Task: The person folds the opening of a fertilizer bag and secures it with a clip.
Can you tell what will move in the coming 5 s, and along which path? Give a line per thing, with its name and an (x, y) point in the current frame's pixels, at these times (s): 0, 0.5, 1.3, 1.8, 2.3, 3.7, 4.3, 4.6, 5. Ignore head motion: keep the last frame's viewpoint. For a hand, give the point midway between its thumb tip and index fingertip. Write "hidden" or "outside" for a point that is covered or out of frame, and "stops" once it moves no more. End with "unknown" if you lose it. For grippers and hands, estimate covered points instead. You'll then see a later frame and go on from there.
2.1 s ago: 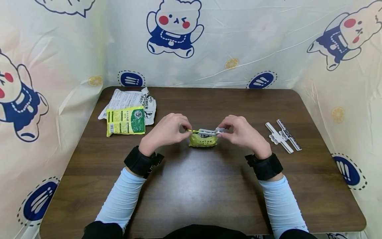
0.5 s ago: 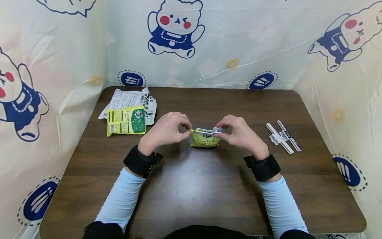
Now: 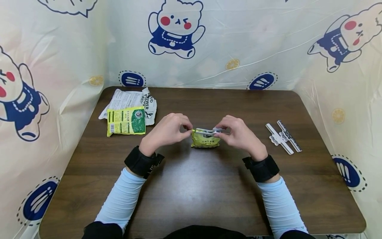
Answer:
small yellow fertilizer bag: (205, 139) (205, 140) (207, 138) (207, 135) (208, 136) (209, 130) (224, 118) stops
white sealing clip: (212, 131) (211, 132) (212, 131) (212, 126) (213, 127) (218, 122) (231, 111) stops
left hand: (186, 132) (186, 132) (187, 131) (185, 135) (191, 154) (194, 153) stops
right hand: (209, 134) (208, 135) (214, 133) (215, 127) (212, 125) (200, 143) (214, 131) stops

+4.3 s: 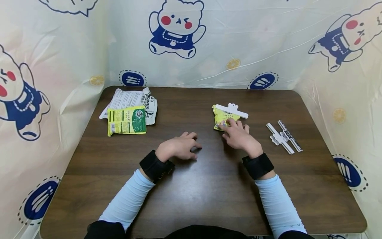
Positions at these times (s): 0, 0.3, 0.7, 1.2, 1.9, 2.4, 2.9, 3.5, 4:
small yellow fertilizer bag: (225, 118) (226, 117) (226, 117) (229, 114) (234, 108) (234, 108) (235, 106) (238, 101) (239, 102)
white sealing clip: (232, 110) (232, 110) (233, 110) (235, 107) (239, 101) (238, 101) (240, 98) (242, 94) (243, 94)
right hand: (215, 131) (215, 131) (215, 131) (216, 130) (221, 123) (221, 123) (221, 120) (225, 116) (217, 126)

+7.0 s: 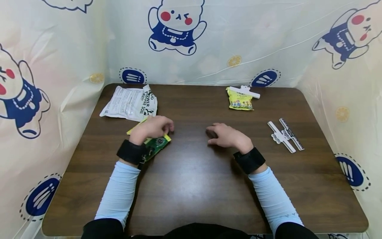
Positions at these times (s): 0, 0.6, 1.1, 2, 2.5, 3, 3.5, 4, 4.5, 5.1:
yellow and green fertilizer bag: (149, 138) (176, 143) (176, 143) (195, 130) (198, 131) (197, 130) (197, 132) stops
left hand: (161, 131) (187, 134) (183, 133) (184, 129) (187, 125) (189, 121) (192, 126) (191, 129) stops
right hand: (202, 136) (190, 144) (190, 142) (203, 122) (208, 123) (204, 127) (203, 127) (204, 129) stops

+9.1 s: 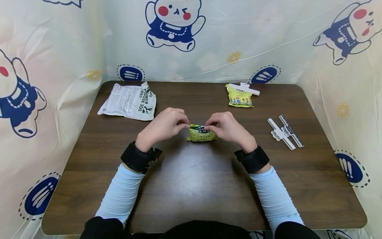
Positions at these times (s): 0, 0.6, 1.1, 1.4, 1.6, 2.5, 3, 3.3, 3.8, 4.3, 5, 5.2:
left hand: (183, 127) (189, 128) (192, 129) (192, 129) (192, 129) (191, 128) (190, 129) (186, 128) (186, 129) (193, 130) stops

